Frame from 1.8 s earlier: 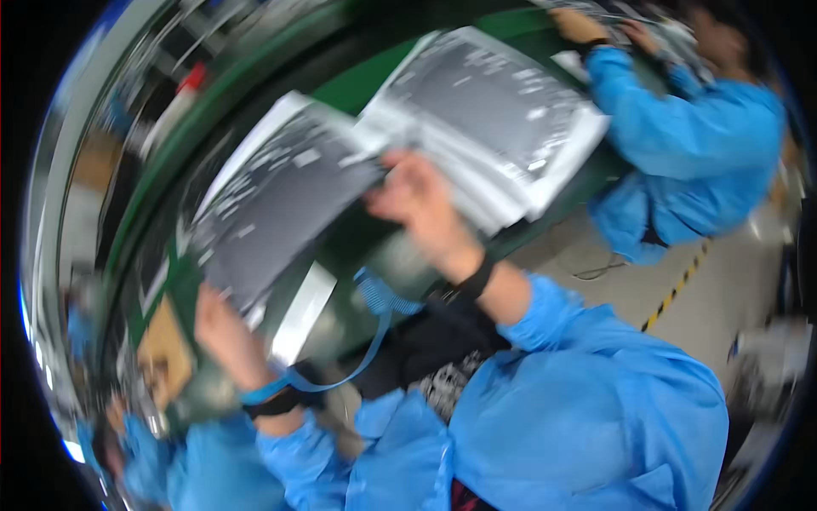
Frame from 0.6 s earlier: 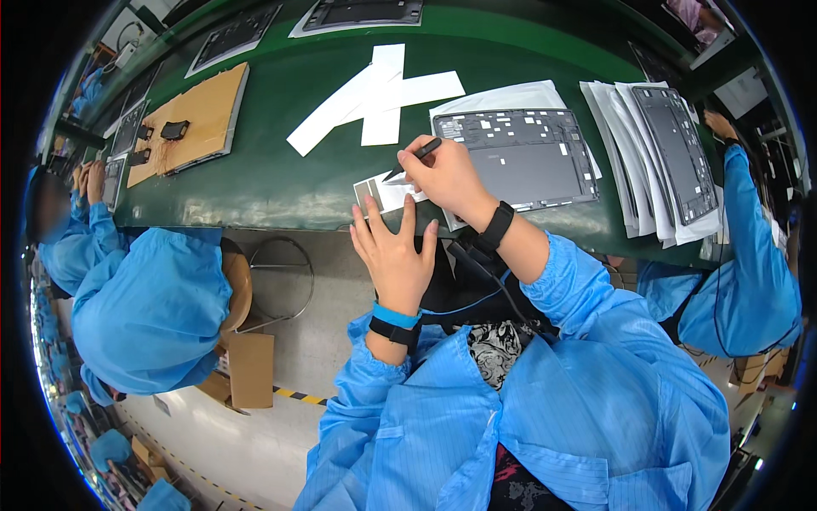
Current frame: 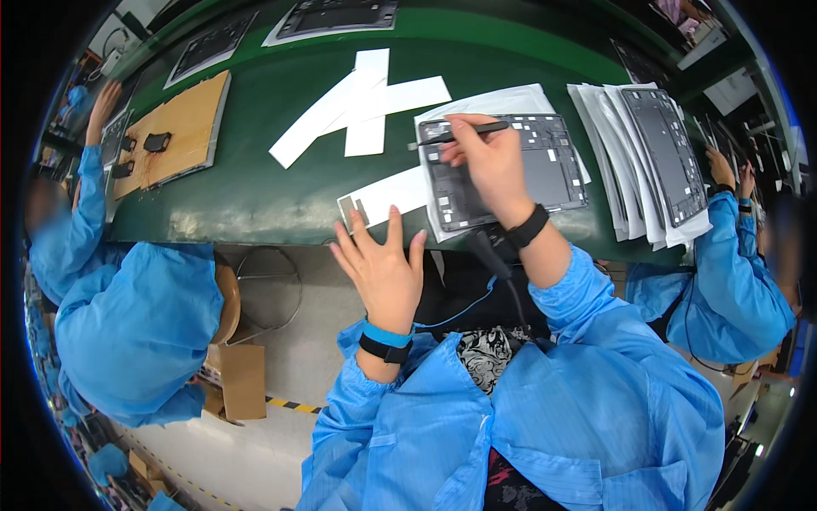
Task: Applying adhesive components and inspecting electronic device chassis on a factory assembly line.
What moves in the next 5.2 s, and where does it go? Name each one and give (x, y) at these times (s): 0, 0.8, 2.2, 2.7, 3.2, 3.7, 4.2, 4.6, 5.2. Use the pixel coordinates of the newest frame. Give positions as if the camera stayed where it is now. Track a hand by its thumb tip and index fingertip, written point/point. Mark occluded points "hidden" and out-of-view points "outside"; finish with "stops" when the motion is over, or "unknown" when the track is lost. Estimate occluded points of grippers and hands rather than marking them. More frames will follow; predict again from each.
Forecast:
black tweezers: (465, 132) (469, 148) (387, 183) (492, 169) (483, 198) (495, 187) (388, 198) (523, 152) (391, 190)
white backing strip with gray adhesive pads: (382, 199) (365, 209) (369, 209) (383, 203) (380, 204) (380, 204) (375, 208) (385, 202) (371, 211)
left hand: (413, 235)/(391, 210) (435, 196)/(416, 171) (418, 242)/(391, 213) (418, 235)/(393, 208) (437, 233)/(421, 209) (454, 229)/(438, 202) (421, 251)/(395, 220) (421, 245)/(391, 217) (414, 245)/(382, 218)
right hand: (453, 121)/(444, 121) (458, 142)/(455, 148) (377, 187)/(379, 189) (483, 161)/(474, 160) (473, 194)/(466, 193) (490, 178)/(482, 183) (378, 201)/(379, 198) (516, 143)/(504, 139) (381, 191)/(382, 195)

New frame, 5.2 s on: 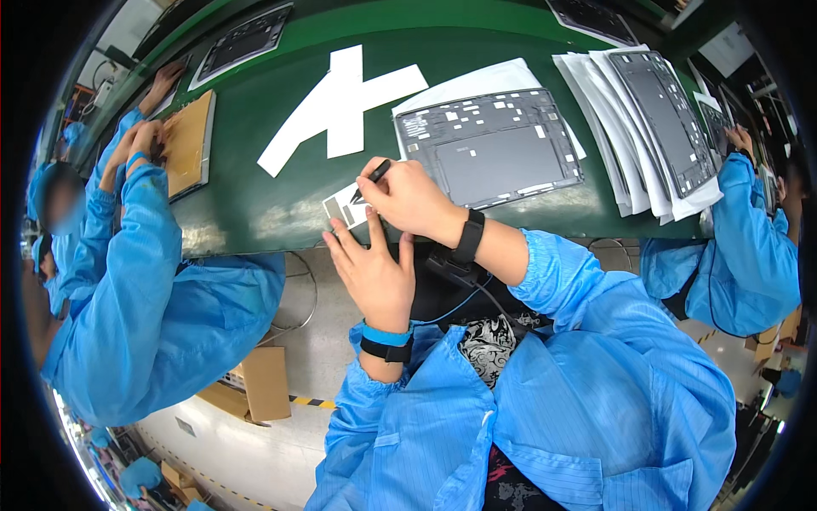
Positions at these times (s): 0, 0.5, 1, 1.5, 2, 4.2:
dark tablet chassis on white sheet: (591, 19) (591, 19) (591, 19) (591, 19) (591, 19) outside
black tweezers: (371, 180) (435, 125) (592, 144) (593, 146) (592, 143) hidden
white backing strip with gray adhesive pads: (356, 203) (372, 191) (349, 205) stops
left hand: (402, 233)/(368, 209) (406, 229)/(370, 207) (541, 187)/(532, 153) (549, 189)/(534, 153) (574, 192)/(562, 154) outside
right hand: (361, 183)/(365, 186) (421, 121)/(412, 113) (588, 138)/(593, 122) (589, 141)/(591, 128) (589, 141)/(589, 132) (574, 163)/(571, 141)

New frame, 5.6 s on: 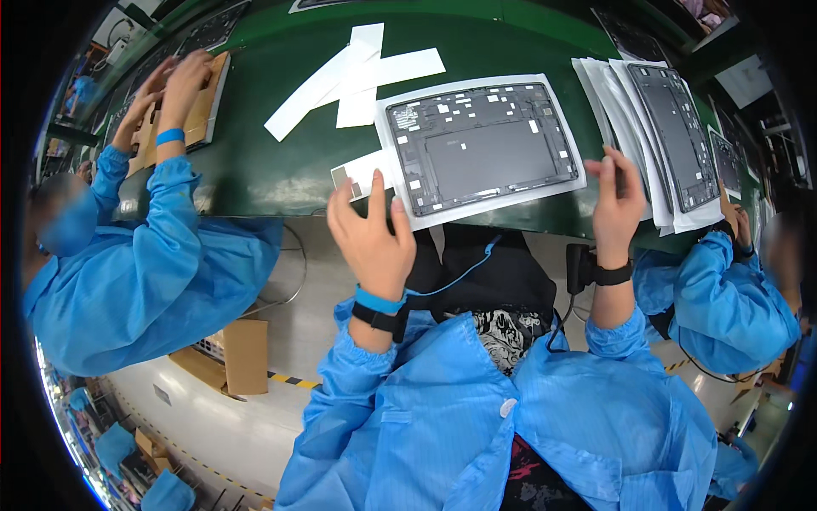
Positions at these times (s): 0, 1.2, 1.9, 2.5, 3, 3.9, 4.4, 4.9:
black tweezers: hidden (447, 120) (441, 121) (409, 162) (404, 162) (454, 173) (461, 148) (370, 156)
white backing strip with gray adhesive pads: (365, 174) (351, 170) (351, 170) (360, 173) (361, 177) (364, 176) (364, 176) (352, 185)
left hand: (399, 200)/(381, 173) (393, 187)/(375, 168) (410, 169)/(392, 140) (414, 226)/(380, 189) (415, 223)/(383, 188) (419, 216)/(400, 189) (434, 213)/(399, 177) (395, 212)/(364, 180)
right hand: (608, 160)/(604, 145) (442, 109)/(434, 110) (434, 114)/(432, 119) (398, 158)/(402, 160) (386, 167)/(383, 163) (445, 168)/(441, 166) (455, 140)/(448, 144) (361, 153)/(361, 153)

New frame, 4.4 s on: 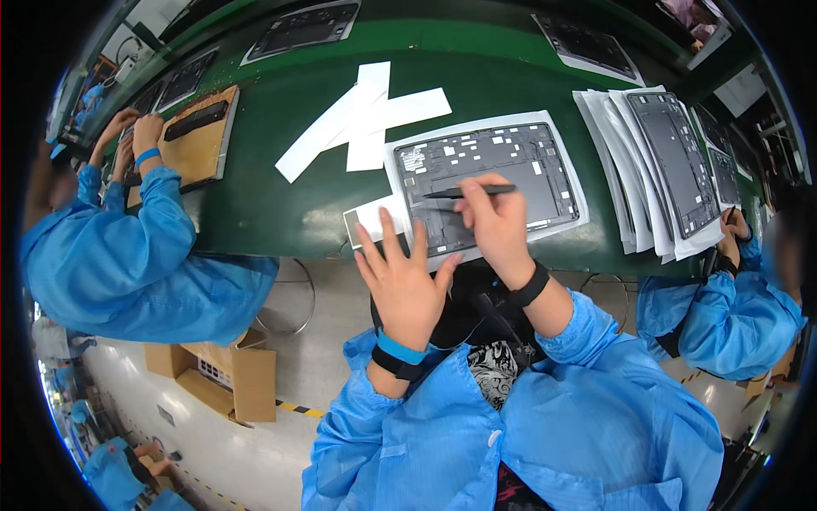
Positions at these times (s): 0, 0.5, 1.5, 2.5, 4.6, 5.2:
dark tablet chassis on white sheet: (587, 47) (587, 47) (587, 47) (587, 47) (515, 20) (503, 174)
black tweezers: (470, 192) (382, 199) (591, 184) (641, 188) (594, 196) (576, 180)
white backing strip with gray adhesive pads: (375, 218) (370, 226) (334, 214) stops
left hand: (444, 254)/(410, 219) (406, 252)/(376, 222) (553, 227)/(547, 187) (571, 224)/(558, 190) (421, 9)/(428, 15) (429, 220)/(406, 201)
right hand: (464, 184)/(457, 187) (373, 197)/(373, 195) (587, 180)/(595, 160) (636, 175)/(623, 186) (587, 192)/(584, 191) (573, 186)/(580, 182)

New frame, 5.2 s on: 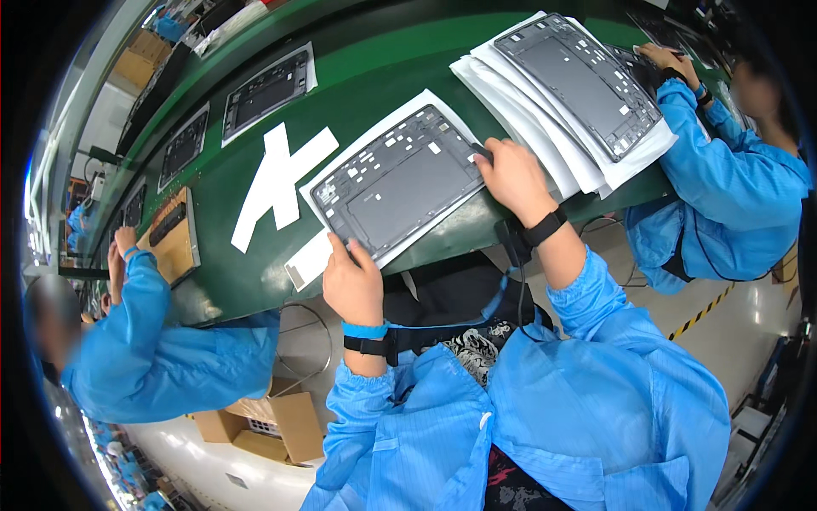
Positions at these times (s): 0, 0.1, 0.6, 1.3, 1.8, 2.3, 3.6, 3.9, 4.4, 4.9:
black tweezers: (483, 151) (491, 151) (321, 231) (367, 179) (364, 182) (365, 191) (310, 245) (318, 245) (328, 221) (394, 190)
white backing strip with gray adhesive pads: (309, 261) (309, 261) (344, 245) (342, 243) (308, 265) (308, 265) (310, 271) (313, 266) (321, 265) (313, 246)
left hand: (351, 245)/(330, 235) (358, 252)/(336, 245) (354, 278)/(330, 260) (350, 277)/(329, 262) (358, 240)/(339, 226) (360, 240)/(341, 223) (352, 272)/(325, 255) (353, 271)/(329, 256) (349, 279)/(320, 262) (327, 266)/(301, 248)
right hand: (480, 158)/(490, 150) (487, 154)/(502, 151) (303, 238)/(315, 241) (352, 178)/(364, 164) (351, 184)/(362, 174) (352, 189)/(366, 186) (299, 252)/(310, 250) (307, 252)/(318, 249) (316, 222)/(317, 219) (381, 188)/(383, 181)

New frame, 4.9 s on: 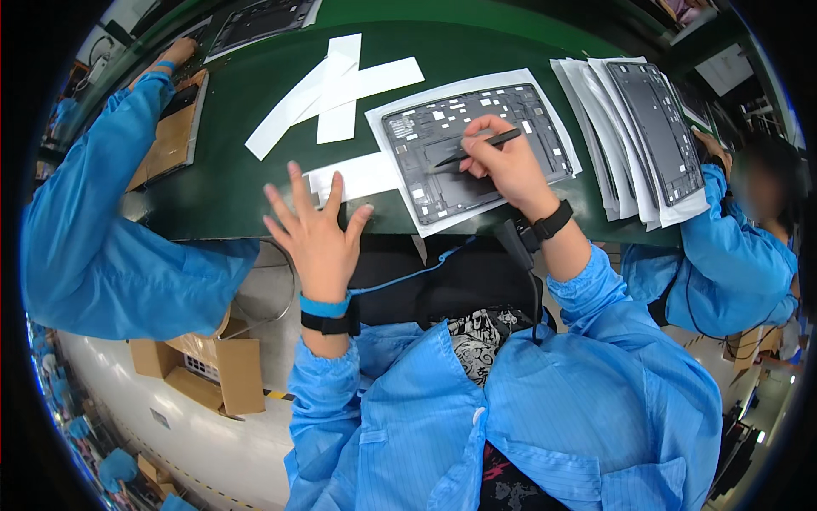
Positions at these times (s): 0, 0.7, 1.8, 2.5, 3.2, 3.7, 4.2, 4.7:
black tweezers: (477, 148) (459, 179) (349, 162) (416, 122) (580, 139) (579, 137) (602, 136) (564, 161)
white backing strip with gray adhesive pads: (354, 178) (351, 168) (331, 178) (353, 176) stops
left hand: (363, 205)/(336, 175) (416, 220)/(394, 185) (390, 211)/(348, 184) (385, 210)/(346, 186) (555, 195)/(546, 154) (551, 193)/(541, 152) (567, 181)/(554, 148) (390, 183)/(376, 199)
right hand: (466, 141)/(467, 135) (443, 179)/(447, 170) (336, 164)/(348, 167) (402, 114)/(409, 105) (570, 137)/(578, 126) (569, 135)/(579, 128) (591, 122)/(582, 117) (555, 165)/(555, 139)

